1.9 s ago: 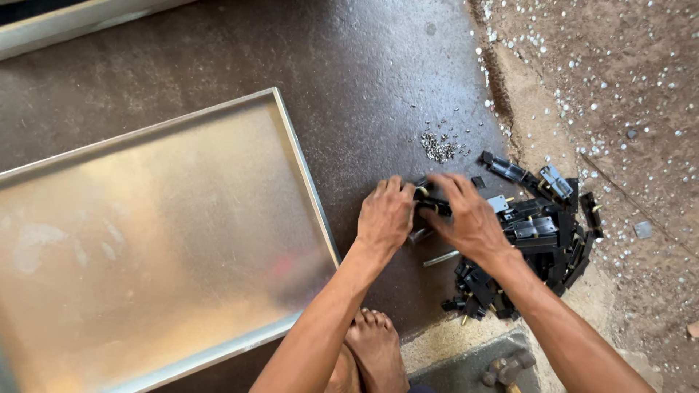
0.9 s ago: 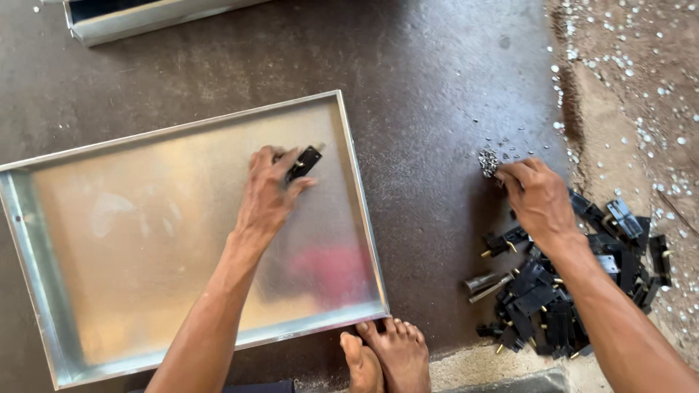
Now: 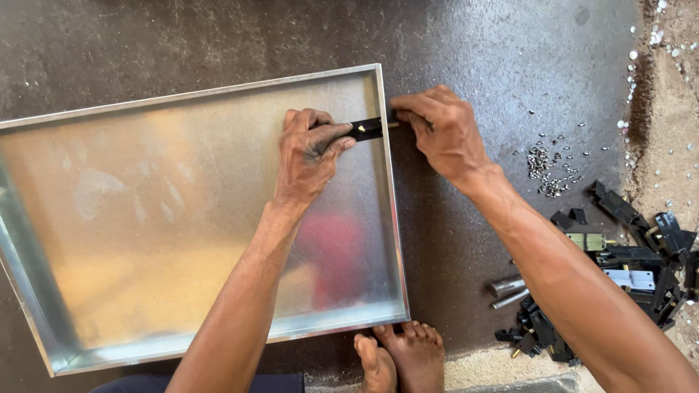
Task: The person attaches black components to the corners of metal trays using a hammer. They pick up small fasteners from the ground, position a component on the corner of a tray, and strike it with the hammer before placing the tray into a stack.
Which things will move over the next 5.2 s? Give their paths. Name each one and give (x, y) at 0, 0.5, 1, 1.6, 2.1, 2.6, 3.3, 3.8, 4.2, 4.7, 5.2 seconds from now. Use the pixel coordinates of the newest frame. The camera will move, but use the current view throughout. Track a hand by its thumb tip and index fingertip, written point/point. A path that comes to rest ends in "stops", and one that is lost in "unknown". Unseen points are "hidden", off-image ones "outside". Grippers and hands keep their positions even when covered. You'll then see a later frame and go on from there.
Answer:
wooden-handled hammer: outside outside outside outside (576, 302) (549, 230) (463, 170) (450, 157) (512, 148) (495, 174) (461, 166)
black latch with brass pin: (369, 129) (375, 126) (399, 113) (399, 113) (399, 113) (399, 113) (396, 122) (397, 126) (396, 123) (396, 127) (395, 131)
left hand: (355, 144)/(350, 125) (359, 140)/(355, 122) (419, 153)/(422, 134) (521, 284)/(515, 270) (508, 276)/(504, 264) (493, 304)/(495, 294) (381, 136)/(394, 129) (384, 131)/(385, 126) (389, 133)/(386, 116) (390, 144)/(386, 117) (389, 139)/(386, 117)
right hand: (407, 110)/(399, 97) (389, 141)/(400, 147) (556, 251)/(560, 241) outside (571, 340)/(565, 351) (551, 271)/(550, 287) (476, 217)/(479, 237) (469, 201)/(476, 224) (515, 206)/(508, 228) (507, 221)/(509, 248) (473, 208)/(481, 229)

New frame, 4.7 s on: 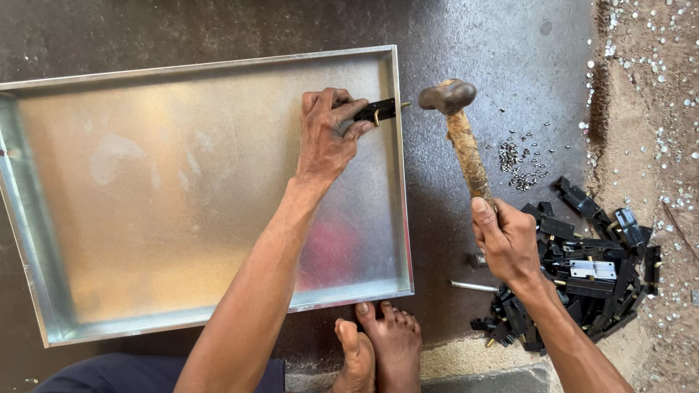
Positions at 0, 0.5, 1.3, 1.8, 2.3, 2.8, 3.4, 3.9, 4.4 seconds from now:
wooden-handled hammer: (467, 158) (437, 148) (577, 159) (533, 179) (480, 190) (481, 130) (551, 172) (526, 186) (475, 194)
black latch with brass pin: (377, 110) (376, 112) (390, 96) stops
thin steel punch: (473, 286) (473, 286) (473, 286) (438, 122) (394, 71) (399, 79) (438, 121) (499, 141) (499, 141)
thick dark steel cylinder: (477, 260) (477, 260) (477, 260) (477, 260) (477, 260) (477, 260) (477, 260) (437, 165) (393, 59)
left hand: (371, 130)/(368, 104) (370, 125)/(368, 104) (441, 218)/(451, 216) (413, 164)/(413, 138) (394, 85)/(398, 67) (389, 93)/(401, 72) (417, 136)/(433, 121) (431, 176)/(432, 140) (393, 74)/(399, 43)
right hand: (479, 205)/(480, 232) (447, 192)/(454, 214) (561, 214)/(546, 239) (531, 227)/(522, 254) (487, 232)/(488, 265) (499, 193)/(500, 211) (554, 227)/(548, 259) (529, 230)/(522, 262) (484, 240)/(481, 267)

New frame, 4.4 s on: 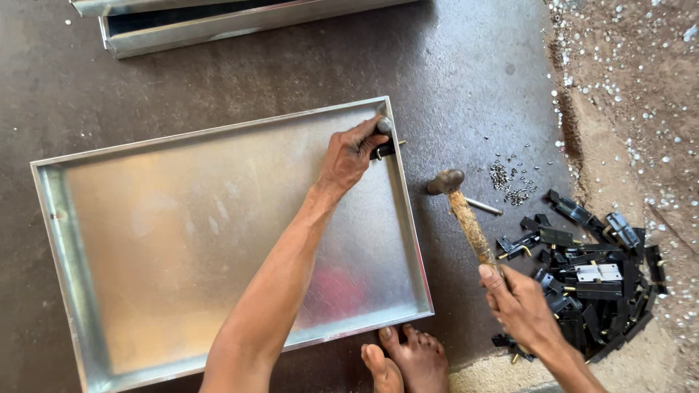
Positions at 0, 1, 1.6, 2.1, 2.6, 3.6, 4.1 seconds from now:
shallow metal tray: (233, 246) (233, 246) (233, 246) (233, 246) (248, 247) (242, 274) (264, 245)
wooden-handled hammer: (470, 227) (430, 177) (521, 301) (521, 301) (521, 301) (521, 301) (528, 293)
black latch with brass pin: (383, 150) (383, 150) (384, 151) (374, 154) (374, 154) (372, 160) (381, 152)
thick dark steel cylinder: (383, 127) (383, 131) (474, 195) stops
left hand: (385, 137)/(386, 114) (382, 136)/(389, 121) (383, 168)/(374, 146) (358, 204)/(354, 180) (347, 355)/(328, 347) (352, 372)/(327, 372) (361, 337)/(344, 336)
right hand: (485, 268)/(488, 295) (463, 209)/(463, 230) (518, 188)/(523, 177) (503, 166)/(508, 163) (496, 165)/(498, 159) (456, 249)/(457, 239) (532, 312)/(554, 298)

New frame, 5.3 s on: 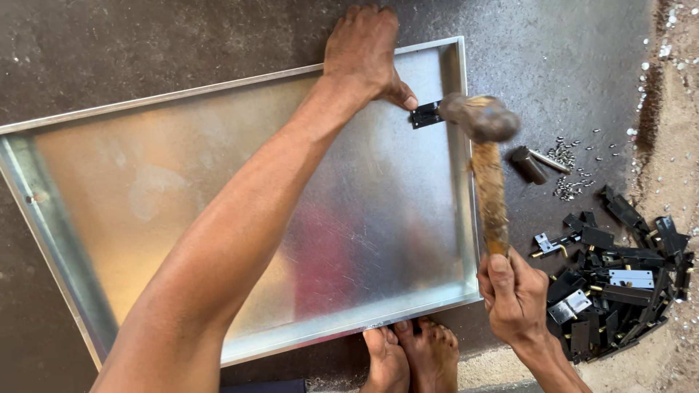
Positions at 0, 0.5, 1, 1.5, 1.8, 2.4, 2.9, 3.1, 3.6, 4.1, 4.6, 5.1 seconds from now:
shallow metal tray: (251, 213) (255, 210) (255, 213) (260, 210) (256, 210) (250, 197) (260, 203) (257, 203) (234, 195) (309, 238) outside (196, 254)
wooden-handled hammer: (490, 191) (524, 191) (503, 185) (690, 235) outside (590, 155) (575, 120) (524, 151) (528, 86) (537, 149) stops
black latch with brass pin: (429, 114) (434, 108) (433, 109) (435, 99) (432, 95) (424, 75) (428, 81) (429, 80) (412, 60) (550, 211) (287, 326) outside
left hand: (411, 108)/(381, 30) (412, 108)/(384, 24) (407, 106)/(387, 5) (405, 100)/outside (405, 95)/outside (411, 70)/outside (404, 79)/outside (407, 76)/outside (402, 66)/(368, 31) (447, 344)/(424, 286) outside (363, 313)/(344, 298)
right hand: (498, 261)/(486, 280) (522, 278)/(503, 288) (512, 268)/(491, 276) (527, 236)/(507, 255) (579, 254)/(533, 259) (564, 253)/(530, 254) (539, 233)/(510, 247) (504, 230)/(483, 235) (541, 144)/(558, 159) (489, 266)/(497, 243) outside (533, 246)/(517, 236)

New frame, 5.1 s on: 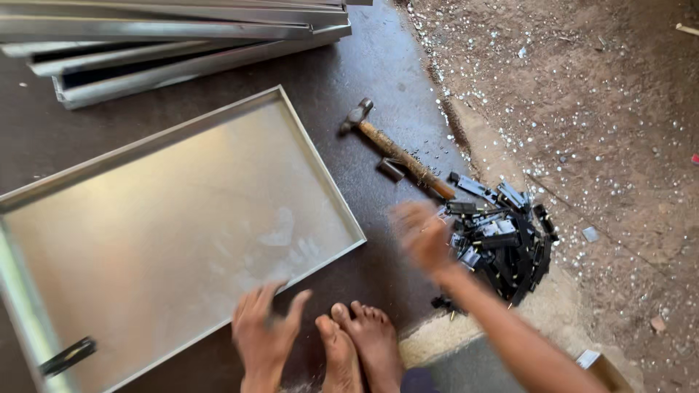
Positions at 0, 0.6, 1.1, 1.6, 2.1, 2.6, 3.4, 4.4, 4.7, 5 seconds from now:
wooden-handled hammer: (395, 153) (395, 153) (395, 153) (395, 153) (395, 153) (395, 153) (384, 227) (426, 275) (426, 286) (432, 284)
black latch with brass pin: hidden (445, 237) (281, 250) (293, 232) (299, 230) (317, 216) stops
thin steel punch: (393, 162) (393, 162) (393, 162) (393, 162) (393, 162) (393, 162) (393, 162) (393, 162) (403, 151) (414, 140)
left hand: (303, 297)/(285, 287) (416, 283)/(396, 235) (280, 262)/(269, 239) (290, 238)/(294, 230) (296, 241)/(289, 228) (313, 228)/(306, 217) (311, 227)/(306, 222) (358, 194)/(360, 187) (413, 154)/(416, 156) (403, 149)/(403, 144)
right hand: (413, 214)/(401, 211) (450, 235)/(450, 216) (436, 174)/(437, 166) (372, 201)/(370, 199) (315, 245)/(328, 232) (333, 224)/(344, 224) (398, 267)/(406, 281) (446, 317)/(456, 335) (447, 327)/(452, 348) (448, 325)/(453, 338)

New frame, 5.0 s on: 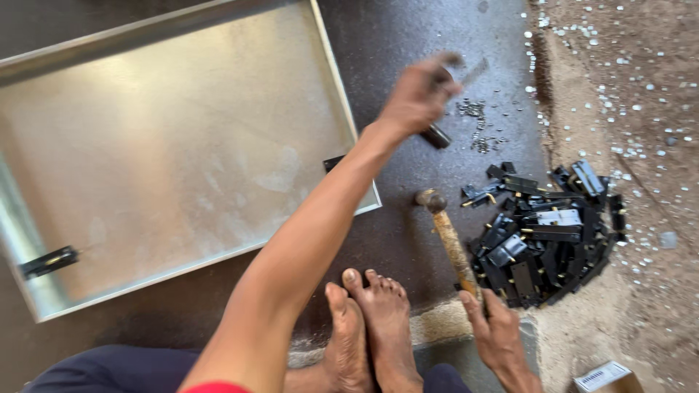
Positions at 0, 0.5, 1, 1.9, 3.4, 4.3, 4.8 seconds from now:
shallow metal tray: (175, 147) (175, 147) (175, 147) (175, 147) (175, 147) (175, 147) (164, 166)
wooden-handled hammer: (454, 251) (437, 230) (405, 207) (471, 241) (399, 219) (449, 258) (449, 258)
thin steel punch: (471, 75) (345, 142) (352, 153) (438, 297) stops
thick dark steel cylinder: (435, 135) (435, 135) (435, 135) (429, 96) (351, 141) (460, 285) (460, 285)
left hand: (455, 87)/(456, 81) (339, 153)/(344, 139) (347, 161)/(355, 145) (441, 101)/(433, 100) (339, 146)/(342, 131) (350, 236)/(316, 174) (322, 234)/(308, 227)
right hand: (465, 298)/(466, 310) (460, 275)/(456, 293) (440, 245)/(451, 265) (478, 281)/(473, 300) (424, 255)/(424, 258) (497, 138)/(502, 140) (465, 182)/(469, 180)

